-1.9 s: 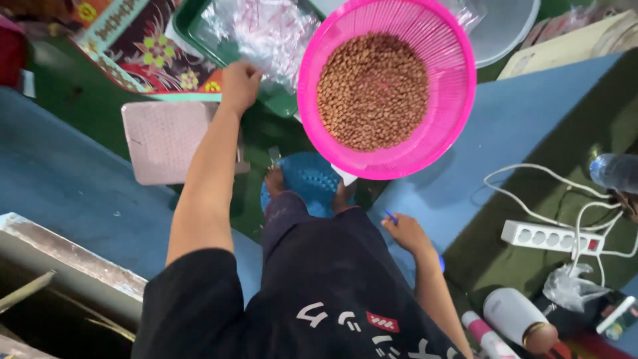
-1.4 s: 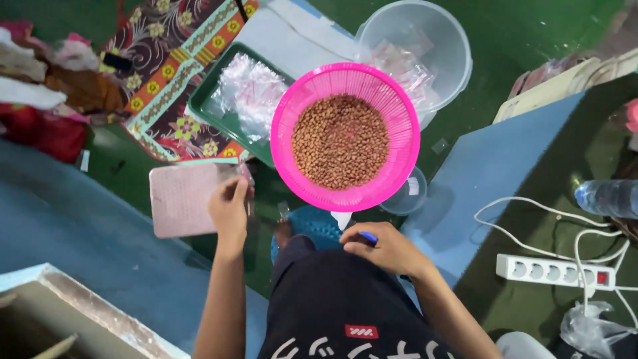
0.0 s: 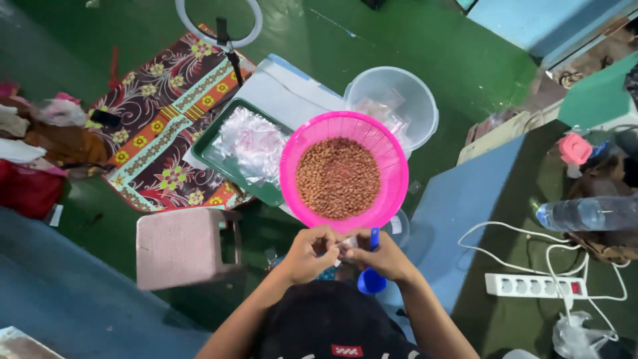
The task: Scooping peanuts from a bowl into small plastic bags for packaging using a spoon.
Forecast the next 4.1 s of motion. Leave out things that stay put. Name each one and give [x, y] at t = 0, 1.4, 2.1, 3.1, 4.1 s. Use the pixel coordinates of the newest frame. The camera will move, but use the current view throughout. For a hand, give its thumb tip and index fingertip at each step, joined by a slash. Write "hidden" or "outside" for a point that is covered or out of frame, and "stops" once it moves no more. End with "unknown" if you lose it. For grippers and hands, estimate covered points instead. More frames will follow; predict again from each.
blue plastic spoon: [373, 262] [372, 245] [382, 228] [371, 177] [364, 182]
small clear plastic bag: [344, 247] [341, 236] [341, 230] [289, 188] [306, 189]
left hand: [337, 252]/[328, 254] [347, 241]/[341, 237] [335, 235]/[338, 232] [288, 197]/[285, 193] [305, 197]/[304, 192]
right hand: [345, 257]/[342, 242] [348, 233]/[346, 229] [349, 227]/[350, 225] [391, 179]/[383, 174] [372, 194]/[371, 184]

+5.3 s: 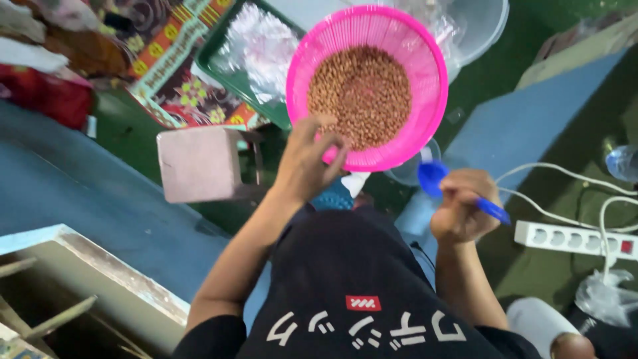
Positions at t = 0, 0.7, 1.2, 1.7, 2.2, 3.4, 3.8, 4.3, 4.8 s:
blue plastic spoon: [460, 193] [398, 193] [612, 139] [432, 140] [417, 196] [391, 230] [373, 203] [367, 190] [396, 191]
small clear plastic bag: [325, 127] [362, 196] hidden hidden hidden hidden hidden hidden hidden
small clear plastic bag: hidden hidden hidden hidden hidden hidden [244, 72] [295, 173] [347, 181]
left hand: [348, 149]/[340, 147] [360, 193]/[359, 194] [393, 236]/[391, 214] [404, 143]/[418, 130] [378, 149]/[373, 159] [267, 81]/[270, 80] [239, 66]/[242, 69] [267, 164]/[269, 180] [313, 178]/[322, 174]
right hand: [458, 193]/[442, 183] [369, 193]/[371, 193] outside [421, 145]/[430, 150] [401, 198]/[407, 201] [378, 229]/[380, 231] [360, 205]/[363, 204] [336, 206]/[337, 163] [370, 179]/[364, 173]

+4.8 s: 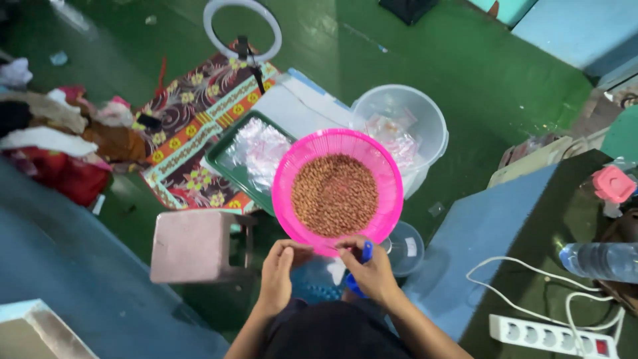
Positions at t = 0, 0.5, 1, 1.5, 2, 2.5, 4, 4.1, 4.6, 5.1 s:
blue plastic spoon: [363, 266] [331, 272] [356, 280] [370, 269] [343, 253] [385, 247] [369, 194] [370, 194] [349, 203] [358, 226]
small clear plastic bag: [321, 255] [290, 271] [323, 265] [336, 258] [313, 252] [304, 220] [316, 192] [317, 190] [321, 185] [333, 224]
left hand: [291, 251]/[300, 248] [277, 270]/[281, 267] [325, 268]/[321, 269] [327, 262]/[330, 253] [301, 257]/[305, 258] [304, 225]/[303, 225] [314, 198]/[314, 196] [315, 197]/[313, 196] [319, 193]/[318, 183] [325, 228]/[328, 225]
right hand: [340, 255]/[336, 248] [302, 277]/[299, 261] [327, 266]/[330, 263] [346, 260]/[350, 259] [325, 257]/[331, 256] [367, 231]/[363, 227] [380, 210]/[381, 199] [380, 211]/[382, 200] [360, 230]/[361, 218] [335, 231]/[340, 213]

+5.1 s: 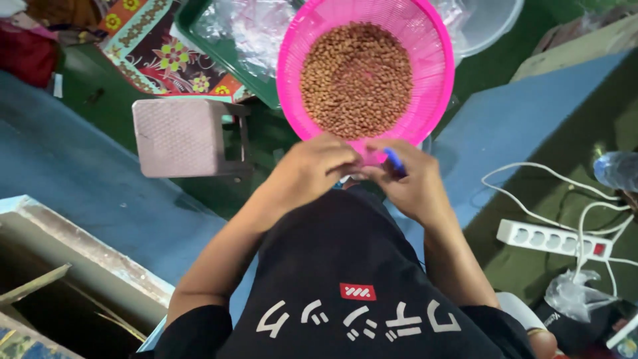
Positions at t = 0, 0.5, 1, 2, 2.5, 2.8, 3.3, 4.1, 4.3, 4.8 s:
blue plastic spoon: [396, 165] [387, 185] outside [421, 223] [404, 210] [384, 184] [401, 195] [426, 201] [425, 188] [406, 202]
small clear plastic bag: [363, 160] [351, 169] hidden hidden hidden hidden hidden hidden hidden hidden
small clear plastic bag: hidden hidden hidden hidden [273, 66] [250, 87] [340, 182] [396, 201] [386, 194] [368, 189]
left hand: [353, 164]/[357, 161] [349, 171]/[346, 175] [335, 164]/[333, 151] [279, 75]/[278, 69] [273, 67]/[270, 68] [233, 80]/[230, 90] [321, 175]/[324, 171] [383, 214]/[384, 212] [371, 203]/[373, 200] [360, 190]/[357, 190]
right hand: [364, 167]/[373, 145] [359, 174]/[357, 171] outside [402, 222]/[410, 224] [385, 211]/[390, 210] [354, 191]/[352, 176] [362, 183]/[366, 175] [401, 211]/[401, 203] [388, 195]/[399, 183] [378, 182]/[377, 179]

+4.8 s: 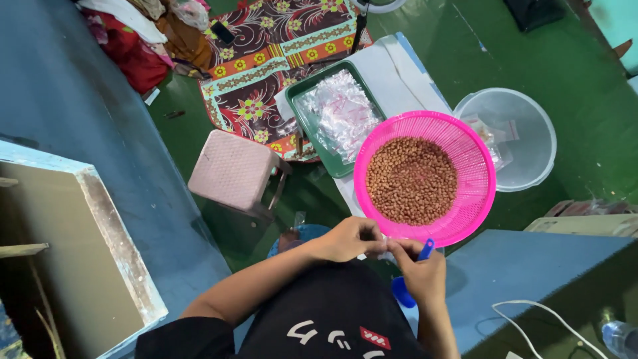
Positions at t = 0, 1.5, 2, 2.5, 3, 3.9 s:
blue plastic spoon: [415, 271] [414, 186] [435, 194] [445, 201] [444, 200] [470, 257]
small clear plastic bag: [385, 249] [360, 186] [371, 178] [380, 177] [379, 173] [385, 211]
left hand: [379, 247]/[376, 246] [355, 190]/[352, 186] [372, 183]/[373, 182] [376, 181]/[378, 171] [374, 179]/[375, 166] [394, 213]/[392, 209]
right hand: [395, 246]/[393, 244] [422, 205]/[421, 192] [446, 213]/[442, 201] [456, 220]/[451, 208] [457, 219]/[454, 207] [451, 241]/[450, 237]

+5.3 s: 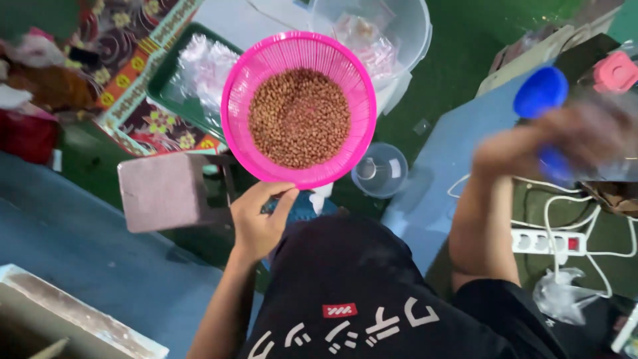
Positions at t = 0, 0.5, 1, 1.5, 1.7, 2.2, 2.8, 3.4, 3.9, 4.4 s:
blue plastic spoon: [549, 135] [384, 190] [409, 246] [391, 298] [391, 281] [343, 220] [339, 216] [332, 225] [364, 212] [359, 213]
small clear plastic bag: hidden hidden hidden hidden [220, 62] [252, 150] [288, 216] [298, 204] [317, 208] [288, 207]
left hand: [293, 194]/[290, 185] [228, 158]/[228, 162] [226, 118]/[222, 106] [232, 79]/[233, 78] [221, 61]/[221, 61] [241, 145]/[243, 140] [280, 212]/[284, 204] [295, 210]/[294, 212] [310, 213]/[313, 213] [276, 214]/[284, 210]
right hand: [549, 116]/[569, 112] [372, 190]/[381, 194] [387, 225]/[388, 226] [378, 296]/[377, 297] [378, 281]/[378, 284] [317, 218]/[313, 195] [295, 212]/[296, 204] [301, 207]/[303, 205] [329, 210]/[335, 212] [340, 190]/[336, 198]

